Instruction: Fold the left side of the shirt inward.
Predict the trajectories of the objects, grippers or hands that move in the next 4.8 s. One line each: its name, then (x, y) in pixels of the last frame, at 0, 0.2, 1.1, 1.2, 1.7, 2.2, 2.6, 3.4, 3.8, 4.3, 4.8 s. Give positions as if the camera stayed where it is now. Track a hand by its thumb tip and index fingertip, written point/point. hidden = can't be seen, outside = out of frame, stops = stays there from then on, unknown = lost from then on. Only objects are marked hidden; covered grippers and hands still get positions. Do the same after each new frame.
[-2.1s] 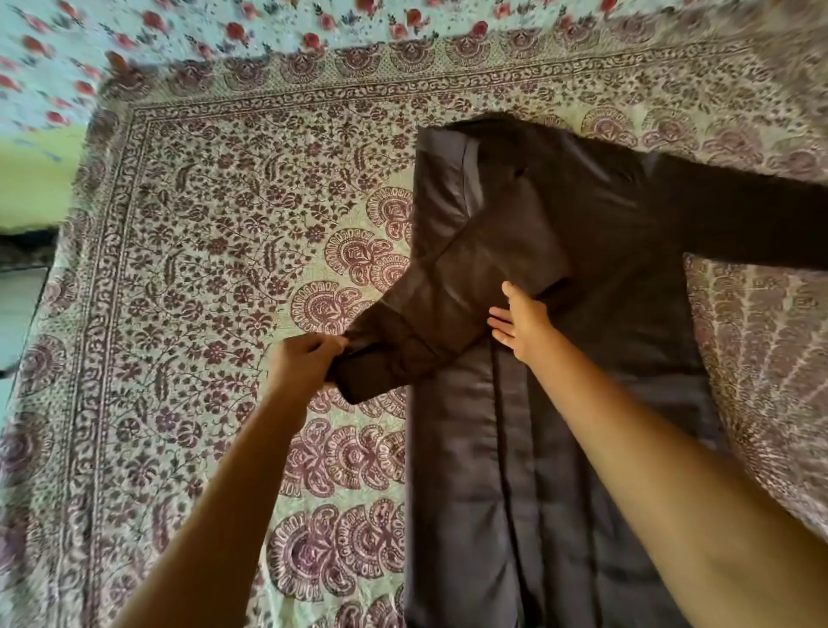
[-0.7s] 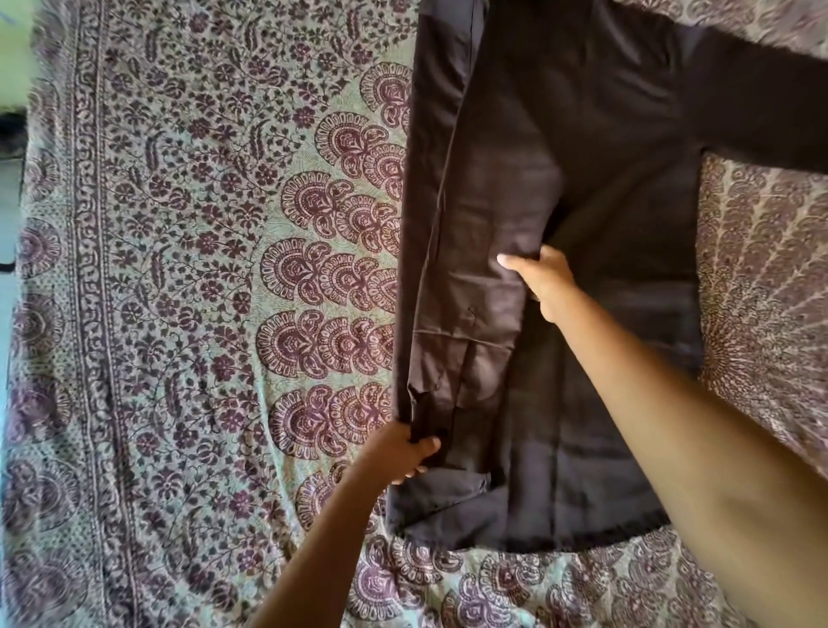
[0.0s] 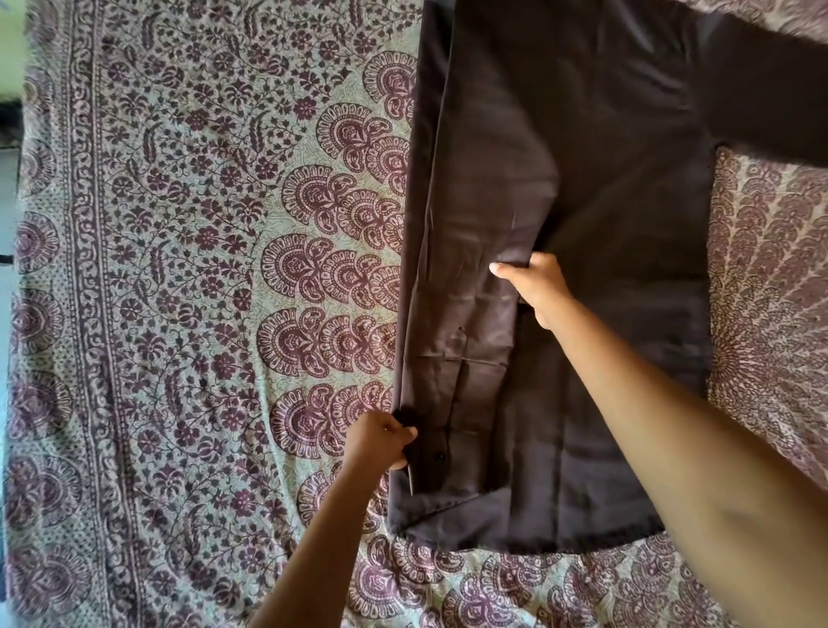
dark brown long-sleeved shirt: (559, 246) (558, 251) (557, 217) (558, 214) (555, 210) (556, 205) (558, 212) (560, 229) (556, 236) (558, 256) (616, 254)
left hand: (412, 428)/(403, 441) (418, 392)/(389, 392) (478, 2)/outside (478, 2)/outside (476, 22)/(478, 7) outside (482, 76)/(491, 34) (465, 245)/(462, 205) (453, 441)/(479, 403) (463, 400)/(474, 370) (639, 236)/(634, 195)
right hand: (492, 264)/(495, 258) (508, 236)/(515, 263) (473, 93)/(489, 47) (475, 93)/(494, 50) (470, 131)/(490, 99) (476, 144)/(487, 110) (484, 150)/(502, 113) (486, 213)/(485, 179) (474, 229)/(480, 188) (461, 289)/(459, 250) (794, 247)/(798, 204)

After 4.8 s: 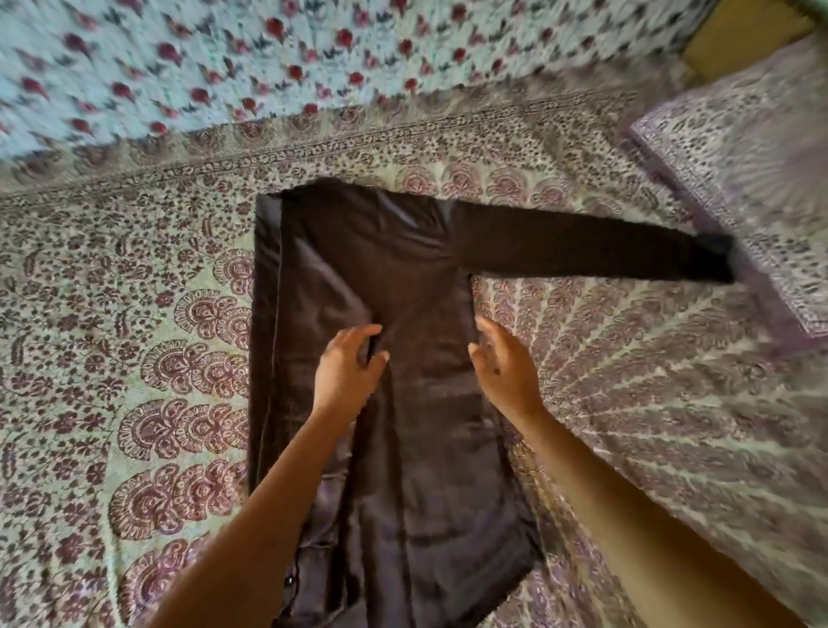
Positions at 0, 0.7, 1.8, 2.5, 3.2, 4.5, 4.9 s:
dark brown long-sleeved shirt: (375, 369) (388, 352) (336, 356) (327, 374) (336, 375) (358, 349) (362, 342)
left hand: (384, 355)/(378, 329) (524, 451)/(479, 446) (385, 538)/(379, 496) (392, 598)/(392, 576) (392, 542)/(375, 539) (488, 298)/(486, 295) (439, 239)/(450, 244)
right hand: (471, 344)/(475, 316) (488, 310)/(486, 306) (373, 324)/(366, 290) (356, 362)/(345, 331) (435, 550)/(458, 510) (567, 283)/(561, 287) (509, 231)/(513, 234)

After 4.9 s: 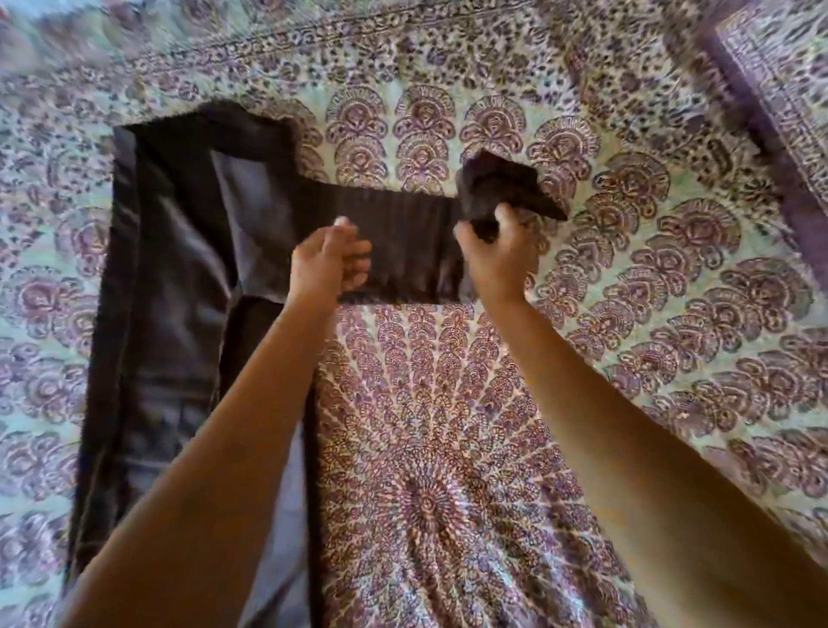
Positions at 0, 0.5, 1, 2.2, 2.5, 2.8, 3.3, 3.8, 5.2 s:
dark brown long-sleeved shirt: (207, 382) (245, 386) (258, 379) (249, 376) (239, 389) (240, 390) (247, 358) (232, 356) (201, 395)
left hand: (344, 221)/(358, 232) outside outside (186, 277)/(183, 243) (187, 283)/(184, 245) (201, 260)/(192, 222) (249, 190)/(254, 153) (256, 313)/(277, 279) outside
right hand: (456, 216)/(470, 218) (114, 295)/(104, 273) (228, 262)/(235, 232) (242, 329)/(252, 283) (238, 351)/(253, 304) (235, 308)/(250, 268) (250, 246)/(283, 211) (273, 236)/(272, 205) (284, 566)/(281, 509)

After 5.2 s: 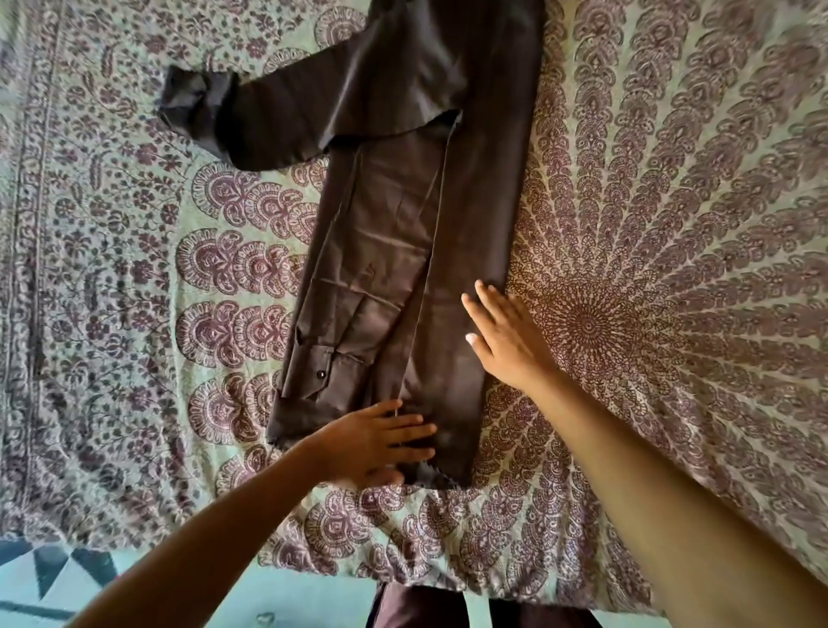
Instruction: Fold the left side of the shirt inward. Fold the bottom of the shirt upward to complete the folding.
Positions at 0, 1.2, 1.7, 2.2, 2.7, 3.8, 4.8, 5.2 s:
dark brown long-sleeved shirt: (420, 194) (346, 160) (380, 153) (383, 95) (424, 183) (419, 198) (425, 188) (435, 164)
left hand: (405, 472)/(426, 448) (153, 118)/(147, 106) (190, 108)/(182, 91) outside (426, 188)/(447, 210) (396, 340)/(391, 333) (396, 129)/(397, 123) (409, 128)/(398, 122)
right hand: (469, 336)/(468, 300) (233, 118)/(250, 76) (285, 136)/(296, 102) outside/(433, 5) (488, 182)/(489, 165) (461, 304)/(463, 304) (502, 151)/(505, 143) (492, 91)/(498, 92)

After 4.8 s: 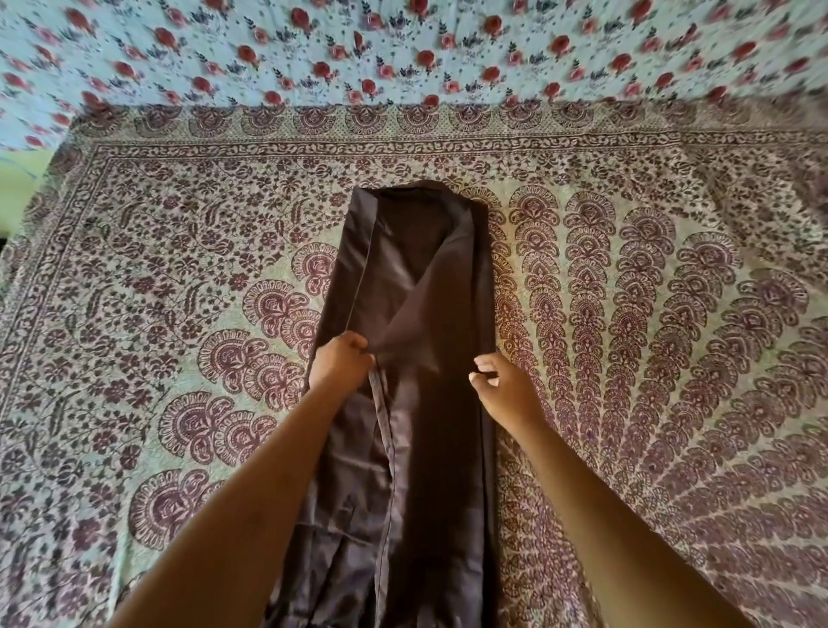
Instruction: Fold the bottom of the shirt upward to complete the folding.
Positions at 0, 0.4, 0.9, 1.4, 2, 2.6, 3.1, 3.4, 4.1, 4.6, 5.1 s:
dark brown long-sleeved shirt: (401, 408) (408, 372) (406, 381) (400, 392) (398, 427) (392, 461) (392, 467) (388, 474) (382, 482) (387, 468) (386, 461)
left hand: (368, 357)/(369, 347) (381, 343)/(371, 337) (368, 341)/(360, 333) (373, 392)/(356, 382) (385, 557)/(362, 558) outside outside outside outside outside outside
right hand: (471, 371)/(473, 359) (454, 309)/(459, 303) (445, 352)/(458, 351) (443, 405)/(460, 405) (443, 551)/(463, 558) outside outside outside outside outside outside

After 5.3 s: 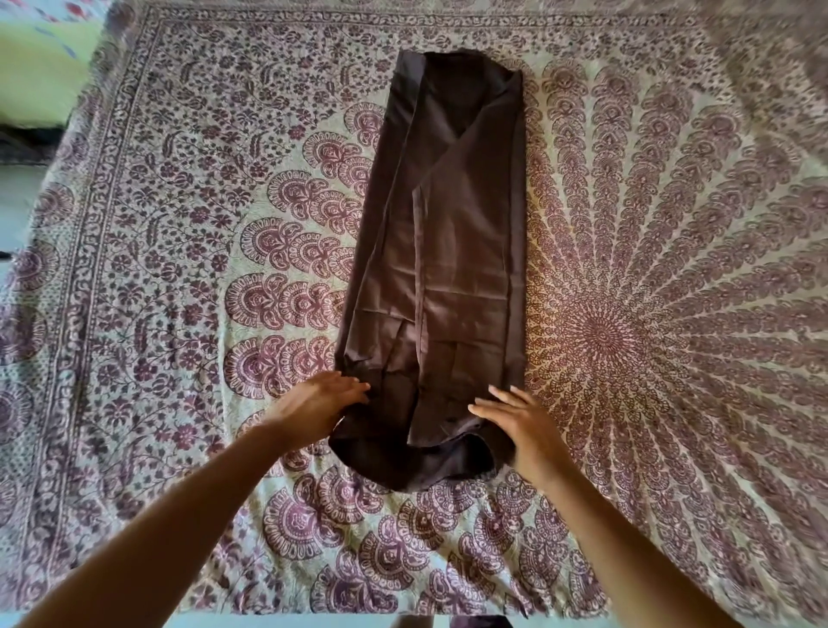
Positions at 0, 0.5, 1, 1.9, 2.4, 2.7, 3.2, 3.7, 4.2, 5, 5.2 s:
dark brown long-sleeved shirt: (440, 259) (449, 207) (446, 206) (451, 187) (449, 190) (449, 190) (449, 190) (447, 193) (449, 189) (455, 252) (458, 259)
left hand: (343, 419)/(367, 399) (356, 218)/(360, 216) (370, 219)/(365, 225) (340, 277)/(335, 272) (396, 249)/(389, 240) (424, 234)/(417, 212) (408, 263)/(403, 244) (332, 302)/(379, 258) (344, 283)/(376, 263) (356, 280)/(359, 278) (351, 269)/(346, 274)
right hand: (494, 453)/(469, 405) (519, 249)/(520, 251) (514, 252)/(522, 249) (524, 288)/(528, 289) (488, 273)/(489, 259) (465, 258)/(480, 234) (476, 273)/(482, 250) (545, 313)/(512, 265) (532, 281)/(504, 270) (553, 298)/(538, 312) (565, 287)/(554, 303)

